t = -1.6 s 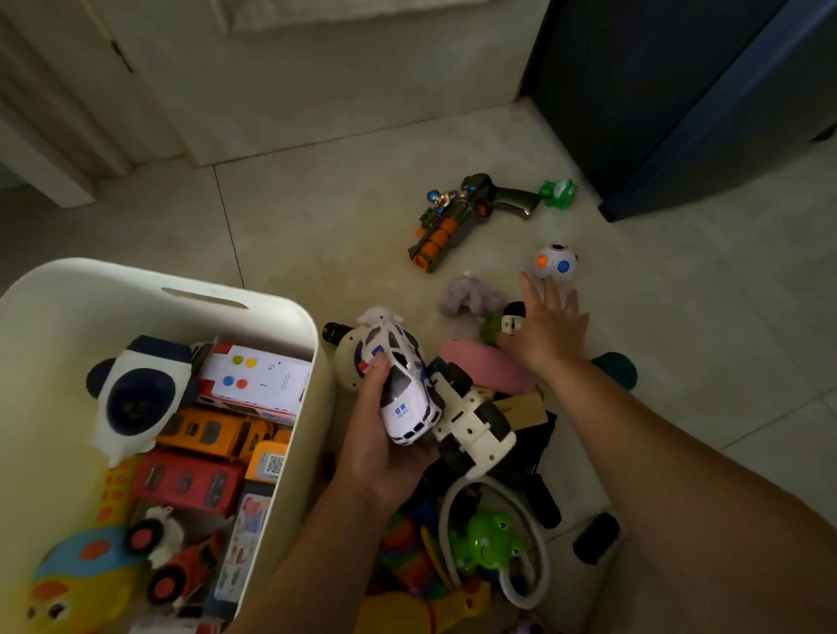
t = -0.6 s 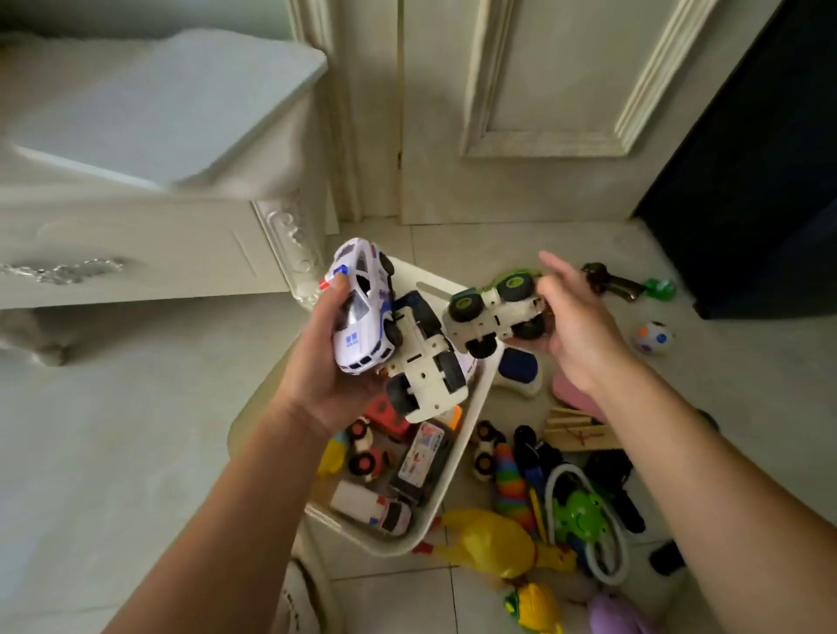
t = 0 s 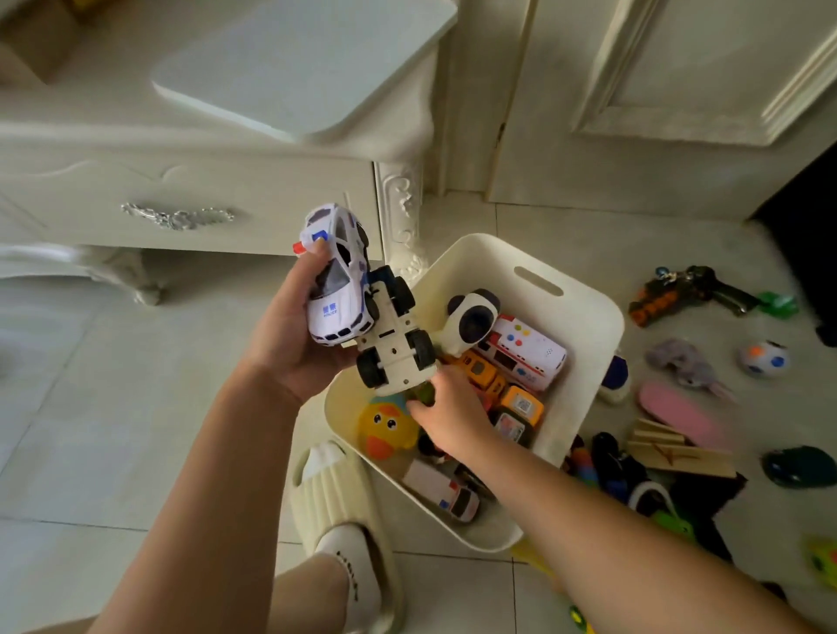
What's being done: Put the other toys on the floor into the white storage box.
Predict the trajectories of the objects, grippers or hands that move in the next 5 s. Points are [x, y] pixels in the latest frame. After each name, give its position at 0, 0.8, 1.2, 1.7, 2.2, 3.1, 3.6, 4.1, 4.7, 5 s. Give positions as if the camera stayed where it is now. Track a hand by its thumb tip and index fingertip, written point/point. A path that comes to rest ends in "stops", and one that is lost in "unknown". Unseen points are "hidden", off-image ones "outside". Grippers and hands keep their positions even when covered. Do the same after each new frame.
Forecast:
white toy police car: [335, 275] [414, 316] [410, 330] [420, 334] [423, 342] [435, 365] [450, 428] [443, 426] [421, 419] [392, 417]
blue toy truck with cream underside: [391, 333] [453, 383] [455, 479] [440, 485] [456, 487] [447, 490] stops
olive green toy army truck: [422, 392] [427, 377] [430, 371] stops
left hand: [332, 248]/[372, 262] [422, 294]/[455, 316] [433, 316]/[428, 330] [442, 321]/[433, 329] [443, 328]/[435, 336] [437, 393]/[443, 370] [422, 422]/[414, 414] [429, 428]/[411, 422] [400, 415]/[380, 421] [386, 415]/[365, 407]
right hand: [410, 399]/[414, 380] [444, 353]/[431, 348] [445, 495]/[457, 434] [444, 476]/[444, 446] [433, 482]/[444, 453] [433, 378]/[437, 350] [472, 415]/[458, 384] [464, 419]/[460, 396] [448, 395]/[453, 380] [415, 371]/[415, 365]

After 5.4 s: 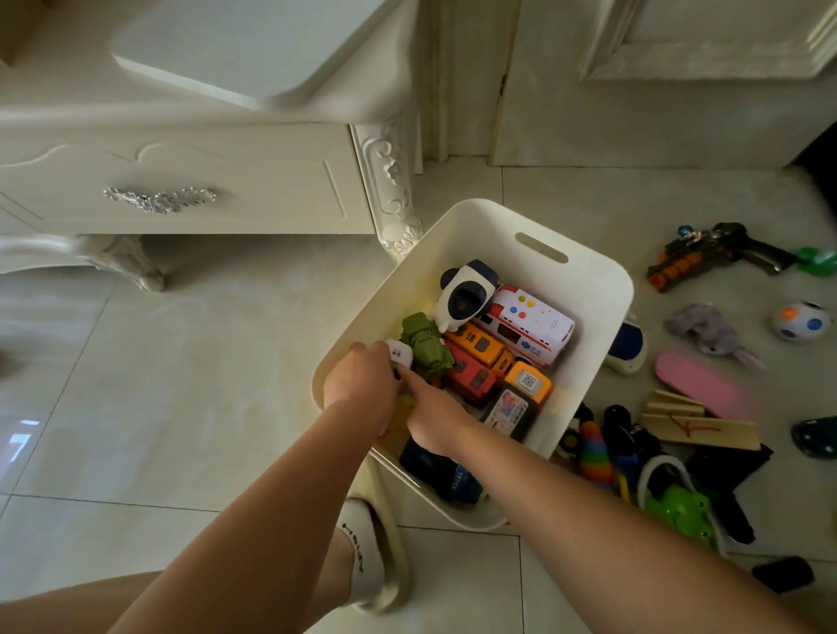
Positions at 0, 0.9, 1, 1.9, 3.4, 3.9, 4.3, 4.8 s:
white toy police car: [396, 356] [389, 396] stops
small toy vehicle with cream chassis: hidden [593, 415] [600, 416] [589, 418] [434, 325] [518, 333] [486, 337] [474, 339]
black and blue toy vehicle: [624, 438] [624, 438] [624, 438] [626, 430] [457, 400] [486, 399] [467, 397] [465, 398]
left hand: [391, 386]/[377, 365] [651, 444]/[647, 418] [619, 451]/[599, 411] [577, 437]/[574, 413] [431, 355]/[427, 339] [486, 418]/[489, 360] [453, 379]/[458, 353] [613, 304]/[630, 286]
right hand: [407, 404]/[390, 368] [744, 475]/[725, 455] [710, 482]/[694, 470] [627, 451]/[644, 419] [487, 385]/[487, 391] [491, 325]/[528, 310] [504, 354]/[498, 306] [695, 302]/[681, 272]

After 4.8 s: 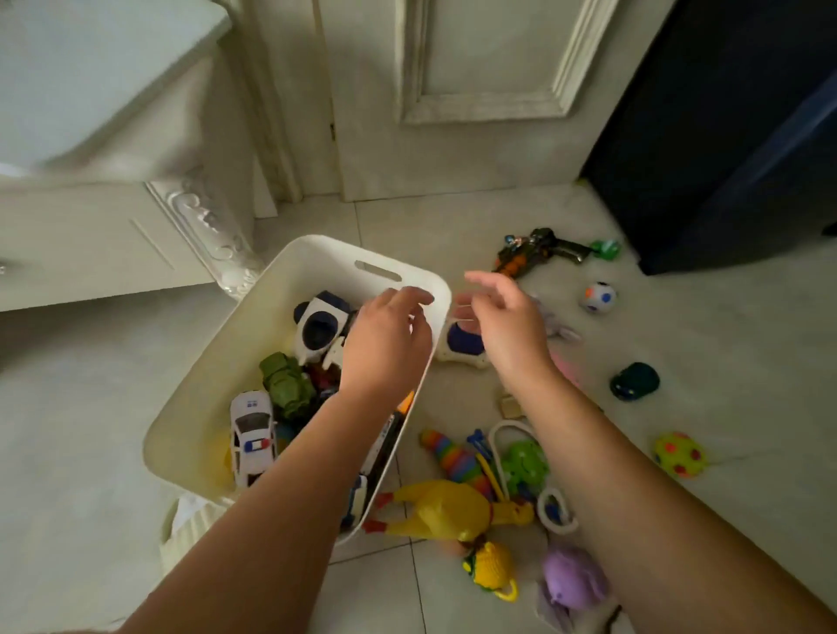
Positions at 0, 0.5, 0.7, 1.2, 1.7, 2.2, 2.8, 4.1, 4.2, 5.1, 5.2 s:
black and green toy truck: [574, 421] [574, 421] [583, 416] [579, 394] [474, 406] [492, 382] [476, 370] [502, 354] [448, 330] [264, 372] [259, 372]
wooden stick model toy: [511, 405] [511, 405] [511, 405] [511, 405] [522, 399] [509, 390] [497, 427] [510, 435] [466, 418] [268, 451] [278, 446]
cream and blue pop-it game console: [463, 341] [463, 341] [463, 341] [463, 341] [463, 341] [463, 341] [463, 341] [507, 300] [491, 267] [372, 345] [383, 358]
left hand: [417, 311]/[430, 293] [542, 411]/[547, 401] [530, 418]/[536, 411] [552, 385]/[551, 402] [501, 400]/[489, 412] [492, 353]/[507, 367] [468, 347]/[496, 360] [491, 320]/[518, 335] [443, 296]/[471, 309] [259, 339]/[292, 348] [254, 335]/[289, 345]
right hand: [480, 297]/[464, 275] [594, 424]/[617, 416] [550, 422]/[601, 415] [570, 406]/[578, 388] [533, 413]/[534, 367] [497, 406]/[506, 387] [498, 394]/[492, 381] [510, 287]/[526, 270] [500, 251]/[516, 229] [339, 374]/[333, 356] [309, 397]/[295, 366]

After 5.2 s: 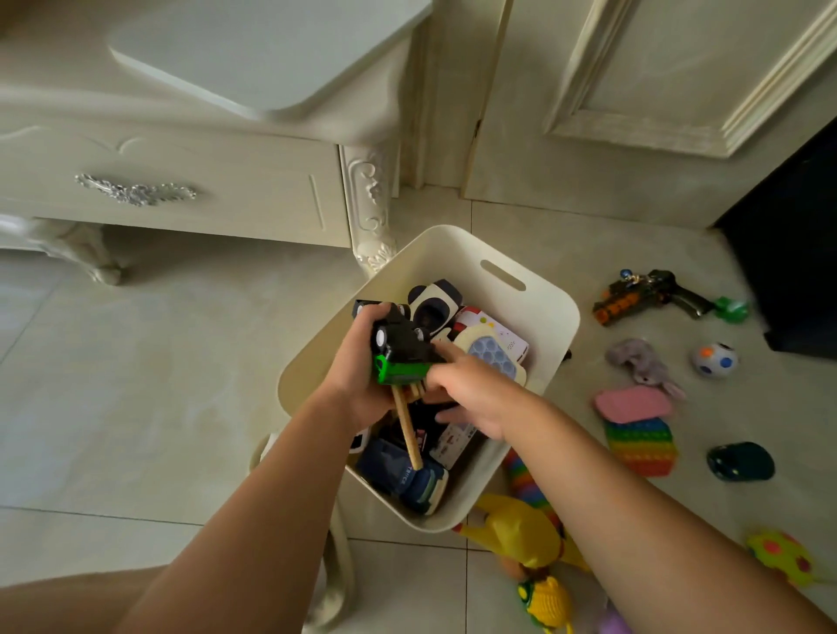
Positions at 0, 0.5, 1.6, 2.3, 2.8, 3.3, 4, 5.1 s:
black and green toy truck: [396, 345] [421, 368] [391, 395] [376, 425] stops
wooden stick model toy: [408, 421] [430, 448] [449, 477] [468, 449] stops
yellow rubber chicken: [519, 531] [519, 531] [519, 531] [519, 531] [580, 494] [590, 428] [583, 394] [416, 364]
rainbow segmented slug toy: [523, 480] [523, 480] [523, 480] [523, 480] [523, 480] [527, 501] [476, 527] [650, 388]
brown capybara toy: [514, 569] [514, 569] [514, 569] [514, 569] [514, 569] [514, 569] [485, 539] [605, 442]
left hand: [401, 310]/[427, 327] [425, 347]/[445, 354] [405, 423]/[370, 360] [606, 522]/[596, 478] [601, 539]/[575, 477] [630, 463]/[595, 416] [625, 426]/[593, 394] [455, 376]/[410, 351]
right hand: [430, 381]/[416, 347] [419, 430]/[433, 379] [475, 447]/[462, 413] [640, 486]/[623, 467] [672, 521]/[656, 518] [535, 511]/[546, 472] [478, 567]/[492, 513] [626, 413]/[619, 410]

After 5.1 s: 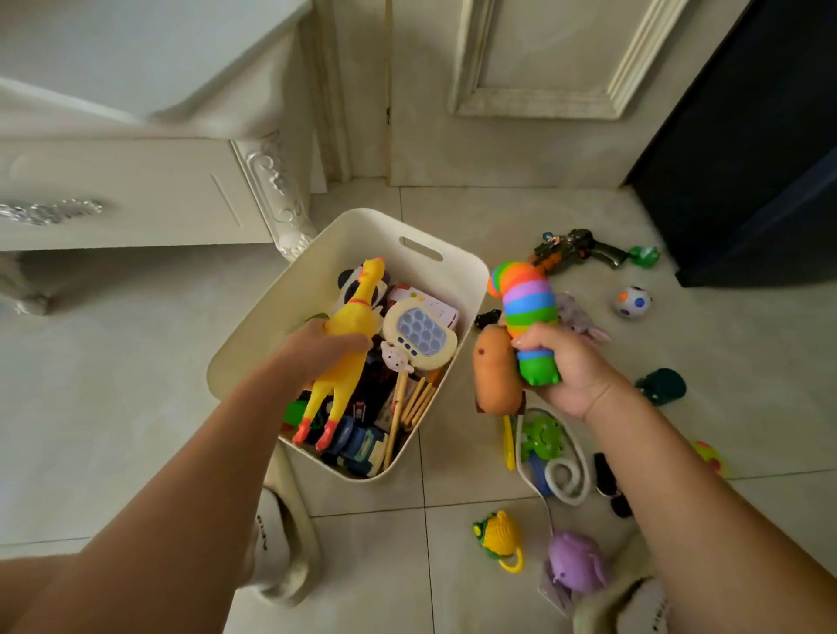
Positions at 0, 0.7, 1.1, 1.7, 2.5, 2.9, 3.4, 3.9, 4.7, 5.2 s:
yellow rubber chicken: [347, 340] [330, 311] [316, 324] stops
rainbow segmented slug toy: [528, 318] [423, 277] [424, 256] [412, 282] [431, 289] stops
brown capybara toy: [496, 370] [399, 327] [345, 340] [352, 352] [380, 393] stops
yellow and green corn toy with ring: [498, 537] [498, 537] [498, 537] [498, 537] [498, 537] [498, 537] [498, 537] [514, 538] [491, 405] [525, 374]
purple round toy with tag: [575, 562] [575, 562] [575, 562] [575, 562] [575, 562] [575, 562] [575, 562] [557, 529] [506, 443] [538, 412]
left hand: [374, 341]/[337, 328] [343, 304]/[335, 293] [359, 318]/[350, 327] [362, 323]/[360, 336] [365, 382]/[363, 364] [383, 332]/[388, 326] [515, 525]/[528, 490] [510, 549]/[509, 506] [483, 385]/[522, 412] [516, 354]/[550, 385]
right hand: [508, 341]/[497, 338] [405, 301]/[401, 289] [423, 285]/[435, 263] [434, 324]/[420, 296] [399, 375]/[403, 373] [393, 348]/[395, 337] [563, 472]/[564, 475] [540, 524]/[558, 509] [576, 411]/[566, 425] [634, 392]/[652, 365]

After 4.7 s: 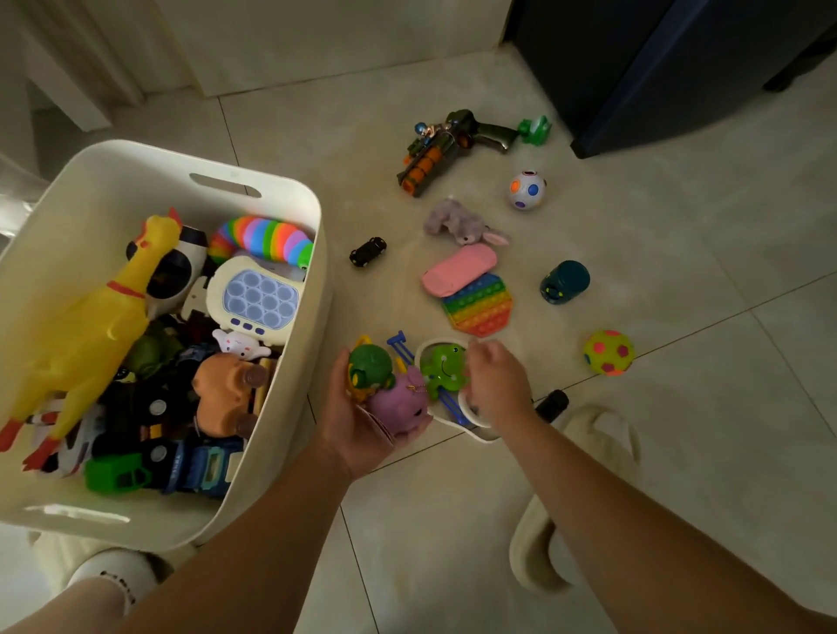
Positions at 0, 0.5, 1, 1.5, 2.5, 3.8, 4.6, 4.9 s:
yellow and green corn toy with ring: [370, 367] [408, 319] [434, 318] [474, 337] [409, 294] outside [51, 379] [54, 376]
purple round toy with tag: [399, 404] [433, 354] [455, 359] [492, 381] [445, 347] [32, 434] [83, 439] [87, 435]
dark teal cylindrical toy: [565, 282] [560, 277] [580, 320] [591, 391] [515, 323] [224, 362] [221, 444] [211, 455]
yellow ball with pink spots: [608, 352] [608, 352] [608, 352] [611, 345] [489, 283] [140, 336] stops
left hand: [355, 347]/[409, 365] [391, 296]/[441, 320] [421, 294]/[471, 325] [470, 314]/[510, 353] [383, 262]/[459, 304] outside/[49, 367] outside/[112, 374] outside/[114, 377]
right hand: [473, 342]/[466, 361] [540, 295]/[555, 260] [593, 284]/[591, 306] [580, 359]/[621, 329] [500, 286]/[491, 258] [197, 308]/[190, 284] [173, 390]/[209, 385] [217, 467]/[179, 449]

